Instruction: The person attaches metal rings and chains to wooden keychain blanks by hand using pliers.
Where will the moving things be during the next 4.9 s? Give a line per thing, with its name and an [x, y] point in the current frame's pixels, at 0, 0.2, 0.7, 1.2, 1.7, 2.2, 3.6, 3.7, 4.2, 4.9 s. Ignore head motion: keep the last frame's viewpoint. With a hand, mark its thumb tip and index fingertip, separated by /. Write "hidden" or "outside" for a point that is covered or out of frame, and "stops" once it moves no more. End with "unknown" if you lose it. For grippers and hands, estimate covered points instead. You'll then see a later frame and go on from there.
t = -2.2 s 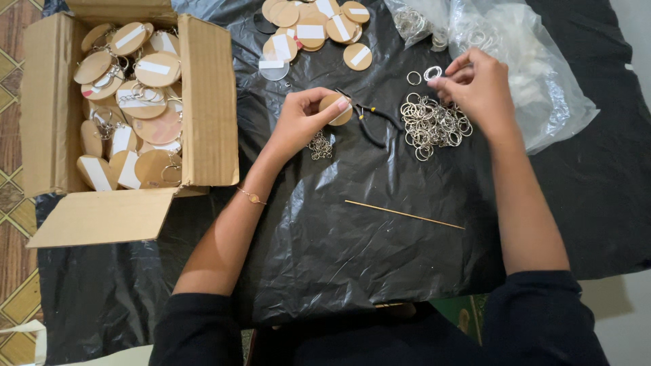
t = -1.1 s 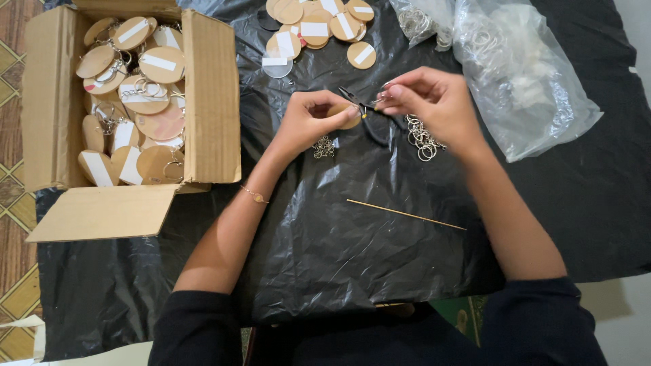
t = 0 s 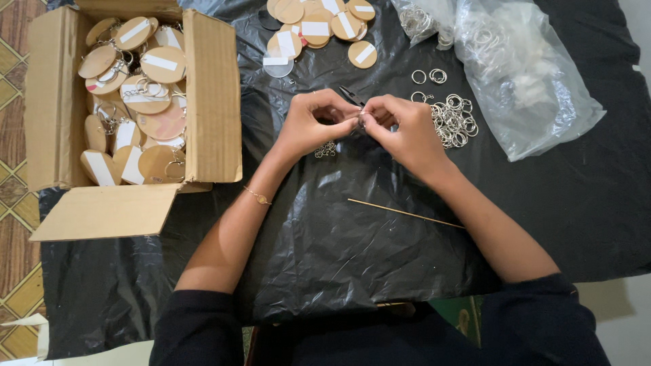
round wooden blank with wide white label: [355, 121] [359, 116] [357, 120] [356, 122] [356, 121] [351, 112] [336, 90] stops
metal key ring with chain: [363, 117] [365, 115] [366, 112] [367, 107] [370, 106] [366, 108] [338, 93] stops
black needle-nose pliers: [358, 102] [358, 102] [358, 102] [358, 102] [358, 102] [358, 102] [374, 90] [372, 93] [359, 87] [359, 90]
left hand: [360, 123]/[358, 107] [355, 110]/[359, 105] [357, 118]/[355, 110] [357, 119]/[354, 112] [355, 117]/[353, 112] [352, 105]/[350, 100] [327, 79]/[330, 75] [328, 80]/[330, 75] [327, 80]/[329, 83] [329, 83]/[330, 87]
right hand: [366, 114]/[365, 112] [367, 113]/[364, 110] [369, 110]/[366, 104] [369, 100]/[368, 95] [370, 101]/[371, 95] [369, 108]/[369, 99] [387, 86]/[382, 116] [383, 98]/[377, 121] [370, 111]/[364, 117] [372, 109]/[377, 115]

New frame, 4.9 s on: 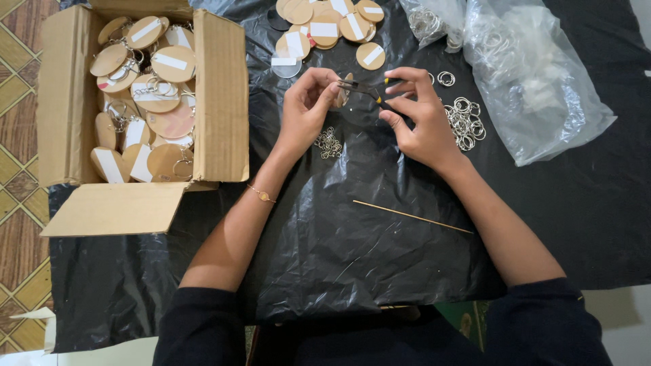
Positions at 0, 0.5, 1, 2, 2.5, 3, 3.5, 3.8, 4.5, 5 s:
round wooden blank with wide white label: [344, 91] [345, 94] [342, 92] [344, 84] [188, 66] [172, 62] stops
metal key ring with chain: [345, 98] [348, 100] [346, 98] [346, 88] [167, 76] [149, 86] hidden hidden hidden hidden
black needle-nose pliers: [372, 90] [374, 91] [374, 89] [356, 62] [145, 38] [109, 26] [311, 34] [356, 101] [352, 104] [365, 107]
left hand: [338, 83]/[338, 87] [341, 85]/[341, 87] [338, 82]/[337, 85] [326, 79]/[340, 81] [323, 88]/[329, 86] [321, 82]/[330, 82] [316, 69]/[339, 84] [311, 67]/[335, 86] [313, 67]/[337, 86] [330, 74]/[340, 74]
right hand: [381, 109]/[385, 115] [387, 110]/[396, 118] [386, 105]/[385, 120] [356, 87]/[391, 101] [186, 63]/[233, 68] [150, 38]/[206, 57] [350, 43]/[348, 74] [361, 116]/[373, 122] [362, 98]/[375, 95] [355, 79]/[363, 56]

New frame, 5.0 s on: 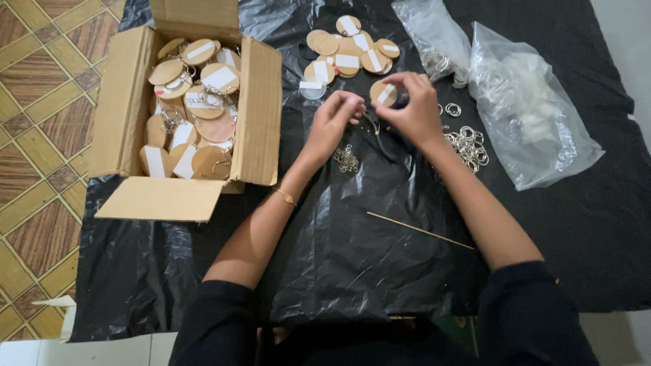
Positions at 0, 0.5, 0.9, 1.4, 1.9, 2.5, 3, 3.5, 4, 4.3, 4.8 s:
round wooden blank with narrow white label: [384, 95] [375, 118] [368, 113] [368, 113] [369, 114] [369, 114] [368, 114] [369, 119] stops
small metal jump ring: hidden hidden hidden hidden hidden hidden [349, 155] [387, 109] stops
left hand: [355, 99]/[362, 100] [375, 116]/[370, 109] [367, 111]/[364, 107] [368, 110]/[365, 107] [367, 110]/[365, 107] [368, 111]/[366, 108] [369, 110]/[366, 107] [371, 111]/[370, 108] stops
right hand: [375, 105]/[385, 85] [366, 127]/[376, 112] [354, 160]/[354, 153] [359, 152]/[356, 144] [358, 160]/[353, 155] [351, 164]/[355, 162] [353, 157]/[351, 150] [388, 109]/[389, 104] [388, 110]/[387, 109] [393, 108]/[391, 107] [394, 109]/[391, 108]

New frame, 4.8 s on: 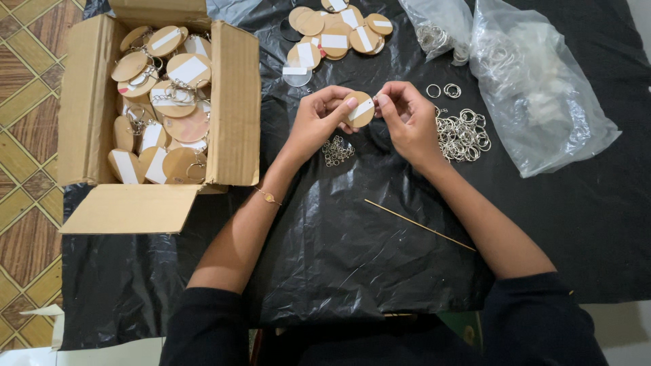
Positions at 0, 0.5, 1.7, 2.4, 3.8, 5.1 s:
small metal jump ring: [375, 98] [374, 98] [372, 105] [371, 105] [367, 104] [365, 107]
right hand: [382, 95]/[379, 94] [381, 96]/[376, 95] [378, 102]/[373, 102] [375, 97]/[374, 105] [373, 102]/[371, 102] [364, 111]/[366, 104]

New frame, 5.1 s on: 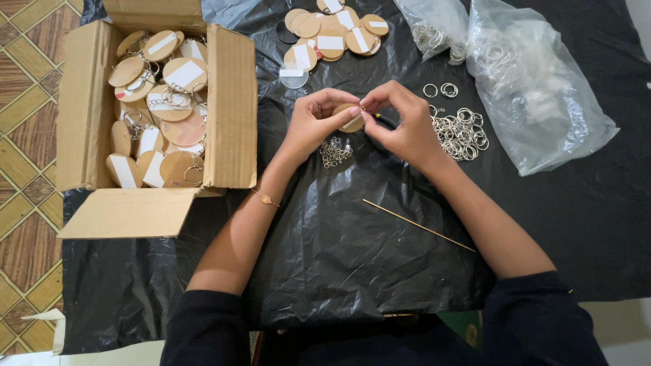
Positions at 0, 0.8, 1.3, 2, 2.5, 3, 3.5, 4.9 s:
metal key ring with chain: hidden hidden hidden hidden [430, 120] [435, 113] [424, 95] [443, 93]
left hand: [360, 110]/[358, 96] [361, 112]/[360, 101] [361, 112]/[359, 105] [356, 109]/[353, 103] [353, 107]/[349, 102] [354, 107]/[350, 102] [356, 111]/[353, 108] [357, 114]/[353, 116]
right hand: [360, 112]/[362, 105] [364, 113]/[365, 111] [364, 106]/[375, 105] [401, 116]/[407, 90] [432, 126]/[430, 120] [438, 119]/[439, 113] [429, 85]/[434, 79] [443, 93]/[445, 93]

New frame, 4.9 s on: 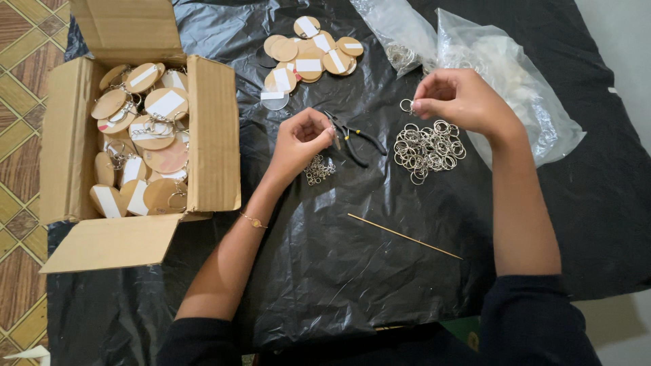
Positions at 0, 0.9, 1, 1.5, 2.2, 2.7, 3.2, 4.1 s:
black needle-nose pliers: [351, 134] [351, 134] [351, 134] [351, 134] [351, 134] [351, 134] [352, 137] [358, 99]
round wooden blank with narrow white label: [336, 138] [339, 138] [339, 139] [339, 138] [339, 138] [337, 137] [330, 127] [323, 121]
metal key ring with chain: [413, 107] [349, 123] [346, 125] [348, 123] [347, 124] [347, 126] [332, 130] [326, 127]
left hand: [333, 131]/[330, 133] [339, 133]/[337, 129] [341, 133]/[338, 129] [339, 134]/[336, 129] [339, 133]/[337, 129] [337, 133]/[334, 127] [326, 121]/[324, 118] [319, 113]/[318, 110]
right hand: [413, 108]/[415, 107] [354, 116]/[354, 108] [350, 117]/[350, 110] [352, 116]/[351, 110] [351, 118]/[351, 112] [352, 120]/[351, 113] [352, 172]/[368, 156] [373, 113]/[374, 124]

